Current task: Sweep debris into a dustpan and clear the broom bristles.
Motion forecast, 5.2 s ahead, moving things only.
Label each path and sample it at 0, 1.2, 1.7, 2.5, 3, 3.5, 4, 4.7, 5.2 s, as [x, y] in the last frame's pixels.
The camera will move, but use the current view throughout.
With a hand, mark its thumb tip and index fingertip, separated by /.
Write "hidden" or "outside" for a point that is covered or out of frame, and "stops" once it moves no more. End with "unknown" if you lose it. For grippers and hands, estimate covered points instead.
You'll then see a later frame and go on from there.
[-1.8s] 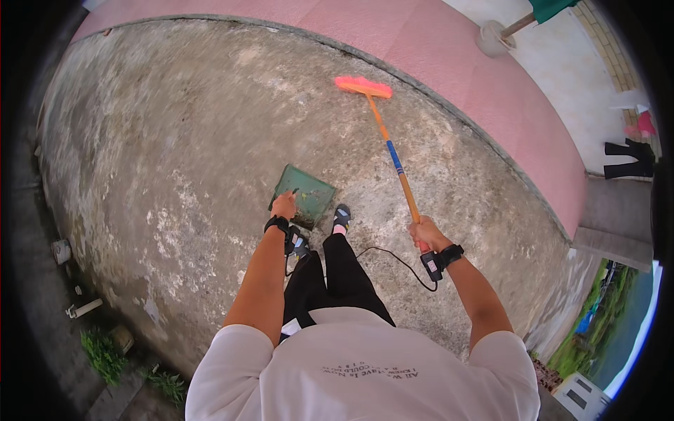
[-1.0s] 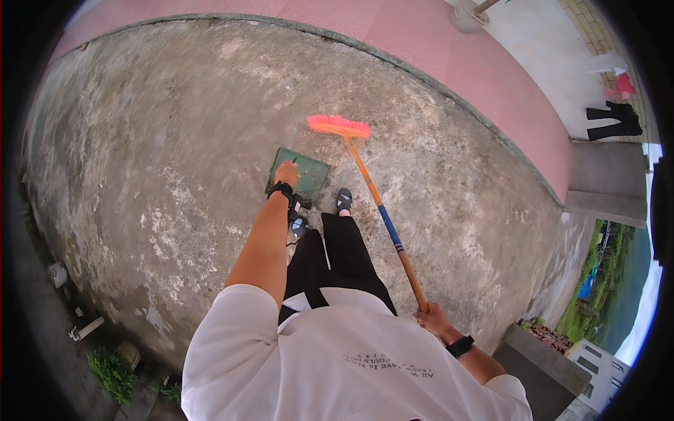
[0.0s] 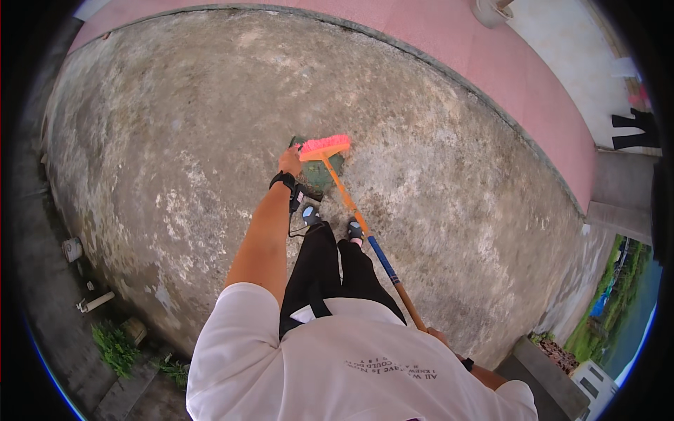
orange broom with pink bristles: [370, 236] [382, 183] [333, 245] [241, 225] [226, 210] [242, 315] [282, 373] [290, 387] [224, 391]
green long-handled dustpan: [318, 171] [295, 206] [279, 290] [296, 351] [297, 359] [300, 373] [325, 382] [359, 384] [349, 383]
left hand: [298, 148]/[298, 146] [255, 214]/[257, 221] [252, 309]/[259, 312] [287, 377]/[295, 376] [302, 401]/[309, 399] [314, 409]/[321, 406] [335, 403]/[342, 400] [371, 405]/[376, 401] [376, 408]/[380, 405]
right hand: [419, 336]/[425, 334] [434, 266]/[439, 266] [407, 290]/[411, 290] [287, 251]/[290, 252] [251, 245]/[254, 247] [315, 316]/[317, 319] [341, 357]/[342, 358] [326, 367]/[325, 368] [246, 374]/[246, 375]

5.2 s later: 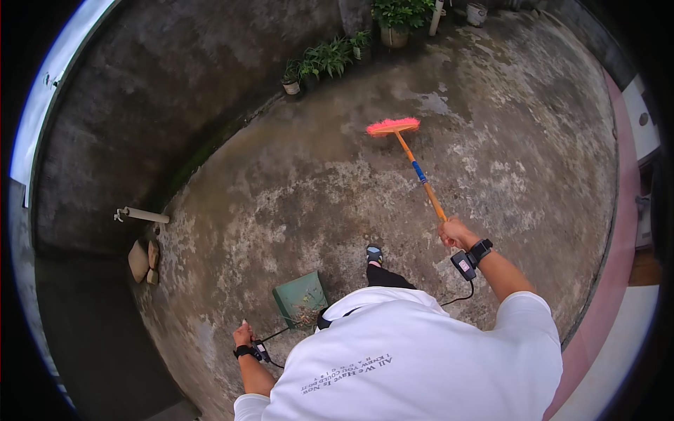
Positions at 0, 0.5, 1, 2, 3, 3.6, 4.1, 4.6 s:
orange broom with pink bristles: [414, 162] [369, 142] [359, 101] [397, 50] [379, 55] [346, 94] [349, 70] [331, 104]
green long-handled dustpan: [301, 299] [291, 259] [278, 202] [303, 120] [298, 122] [290, 136] [290, 139] [283, 152]
left hand: [244, 317]/[250, 325] [234, 279]/[239, 287] [233, 208]/[236, 216] [248, 126]/[250, 133] [262, 129]/[263, 138] [250, 144]/[252, 151] [250, 152]/[253, 160] [244, 165]/[249, 173]
right hand: [440, 228]/[443, 229] [399, 201]/[399, 201] [393, 157]/[396, 158] [404, 82]/[404, 84] [392, 90]/[393, 90] [399, 124]/[401, 123] [371, 98]/[374, 101] [388, 125]/[391, 126]

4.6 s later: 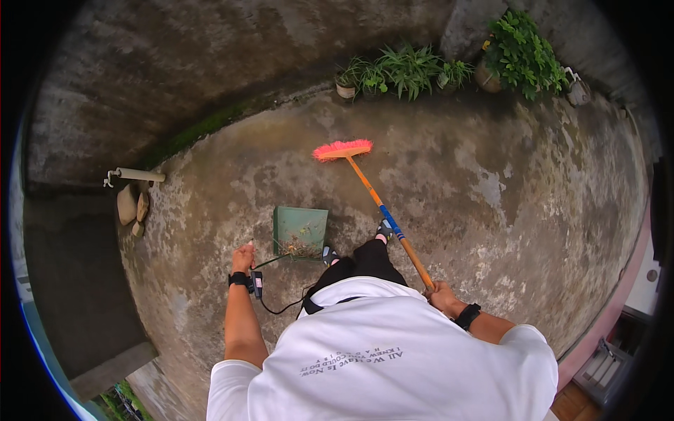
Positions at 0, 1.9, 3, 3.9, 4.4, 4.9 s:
orange broom with pink bristles: [381, 206] [376, 215] [363, 195] [321, 143] [327, 150] [308, 119]
green long-handled dustpan: [300, 233] [296, 240] [281, 254] [257, 223] [252, 214] [259, 221]
left hand: [250, 239]/[255, 248] [248, 247]/[250, 256] [234, 261]/[238, 267] [204, 240]/[209, 248] [196, 227]/[200, 236] [201, 227]/[205, 235]
right hand: [426, 290]/[428, 292] [408, 295]/[409, 298] [392, 282]/[397, 285] [359, 214]/[363, 217] [354, 211]/[357, 213] [323, 171]/[327, 175]

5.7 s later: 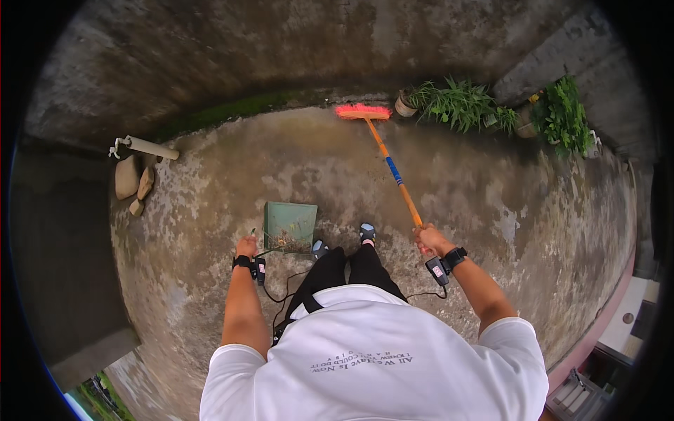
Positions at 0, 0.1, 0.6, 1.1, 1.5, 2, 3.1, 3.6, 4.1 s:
orange broom with pink bristles: [388, 158] [393, 172] [362, 205] [342, 134] [322, 109] [289, 79] [299, 99] stops
green grassy weed: hidden hidden hidden hidden hidden hidden [352, 94] [353, 110] hidden
left hand: [253, 233]/[257, 236] [253, 229]/[257, 232] [258, 210]/[261, 213] [252, 177]/[245, 170] [301, 121]/[299, 114] [301, 73]/[298, 68] [327, 133]/[326, 135] [339, 124]/[338, 123] [341, 114]/[341, 114]
right hand: [417, 231]/[419, 237] [420, 248]/[424, 253] [429, 290]/[436, 297] [353, 120]/[351, 135] [293, 79]/[299, 97] [289, 38]/[291, 38] [362, 88]/[362, 90] [354, 108]/[361, 111] [360, 118]/[365, 121]

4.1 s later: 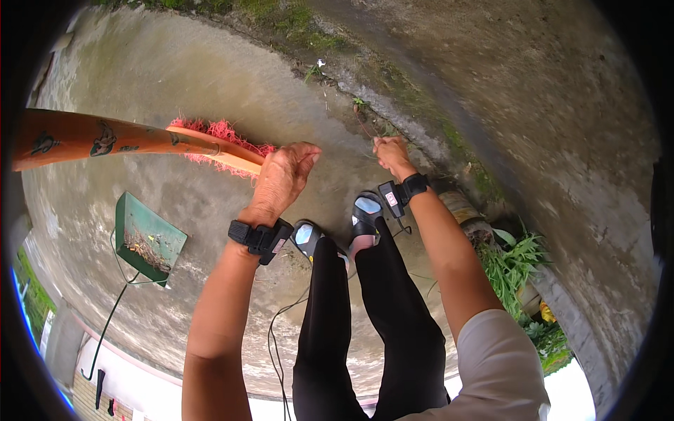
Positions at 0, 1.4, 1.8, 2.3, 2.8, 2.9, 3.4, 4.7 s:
small green weed: [359, 103] [367, 99] [357, 125] [358, 137] [358, 137] [358, 137] [358, 137] hidden
small green weed: [313, 73] [313, 73] [313, 73] [313, 73] [323, 69] [321, 68] [323, 94] hidden
left hand: [313, 155]/[314, 149] [316, 75]/[311, 74] [319, 118]/[313, 118] [321, 133]/[314, 125] [327, 72]/[313, 68] [327, 69]/[317, 68] [316, 92]/[317, 91] [280, 176]/[276, 173]
right hand: [371, 134]/[374, 149] [361, 97]/[371, 109] [354, 128]/[361, 137] [417, 136]/[416, 148] [366, 142]/[374, 140] [369, 136]/[375, 135] [373, 140]/[375, 139] [328, 85]/[326, 82]

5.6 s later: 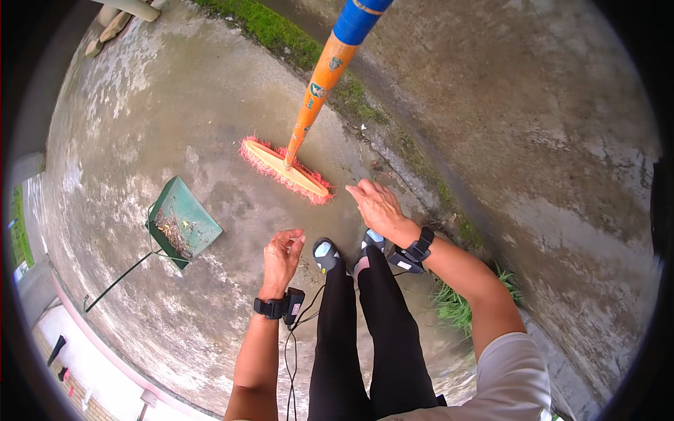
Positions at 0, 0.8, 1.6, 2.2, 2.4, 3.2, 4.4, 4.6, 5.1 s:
orange broom with pink bristles: [342, 44] [406, 80] [276, 149] [187, 45] [193, 53] [302, 218] [267, 273] [211, 163] [260, 319]
green long-handled dustpan: [182, 222] [182, 222] [182, 222] [179, 224] [178, 224] [177, 218] [139, 180] [139, 190] [143, 203]
left hand: [302, 237]/[299, 231] [104, 359]/[107, 355] [108, 297]/[98, 284] [109, 298]/[108, 295] [106, 291]/[109, 294] [86, 293]/[93, 301] [37, 252]/[44, 258] [33, 253]/[39, 257] [33, 255]/[37, 263]
right hand: [364, 195]/[359, 190] [384, 87]/[390, 85] [233, 269]/[256, 269] [145, 76]/[151, 74] [161, 98]/[172, 90] outside outside [232, 381]/[255, 382] outside

